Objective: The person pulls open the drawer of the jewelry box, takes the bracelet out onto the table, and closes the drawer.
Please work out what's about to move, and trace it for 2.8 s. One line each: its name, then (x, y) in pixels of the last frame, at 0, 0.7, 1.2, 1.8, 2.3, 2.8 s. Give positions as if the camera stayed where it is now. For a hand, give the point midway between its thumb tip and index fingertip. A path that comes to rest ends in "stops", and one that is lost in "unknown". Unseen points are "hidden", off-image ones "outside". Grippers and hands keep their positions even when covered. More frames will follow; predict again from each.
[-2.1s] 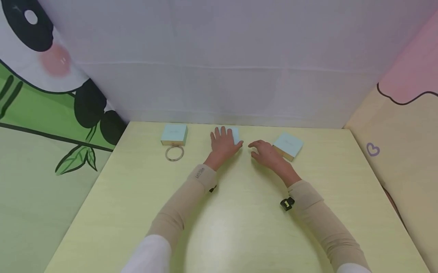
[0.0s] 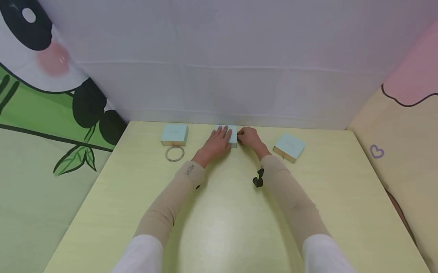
right hand: (231, 135) (232, 136) (242, 136) (250, 136) (244, 129) (231, 138)

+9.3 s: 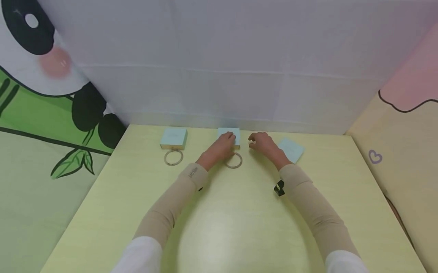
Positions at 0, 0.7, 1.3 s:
light blue jewelry box: (229, 138) (221, 136) (220, 136)
left hand: (228, 145) (220, 142) (230, 142)
right hand: (244, 141) (248, 142) (282, 142)

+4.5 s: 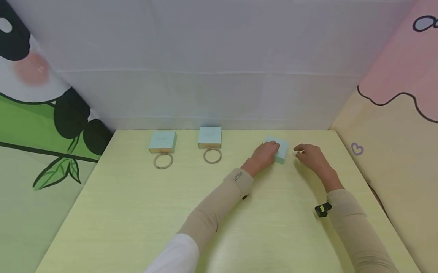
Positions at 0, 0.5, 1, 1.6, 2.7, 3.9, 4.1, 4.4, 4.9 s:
light blue jewelry box: (276, 149) (276, 149) (275, 148) (271, 147) (271, 146) (265, 143) stops
left hand: (267, 152) (271, 154) (277, 152) (271, 152) (278, 147) (265, 145) (263, 145) (263, 145) (261, 142)
right hand: (289, 151) (288, 152) (288, 151) (287, 152) (290, 153) (283, 151) (277, 145) (271, 141) (270, 140)

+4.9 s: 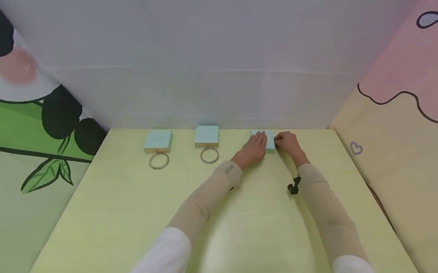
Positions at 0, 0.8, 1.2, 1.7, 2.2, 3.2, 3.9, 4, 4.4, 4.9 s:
right hand: (268, 140) (278, 140) (282, 140) (283, 139) (287, 138) (271, 139) stops

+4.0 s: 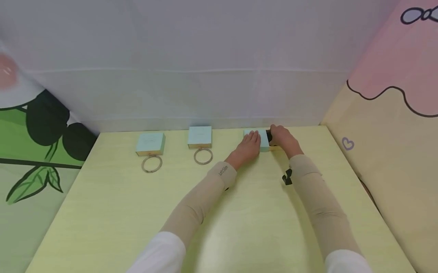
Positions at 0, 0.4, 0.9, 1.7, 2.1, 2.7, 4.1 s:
silver bangle bracelet: hidden hidden (274, 135) (270, 158) (265, 163) (263, 159) (263, 157)
right hand: (265, 139) (265, 138) (267, 137) (263, 157) (257, 165) (253, 160) (282, 134)

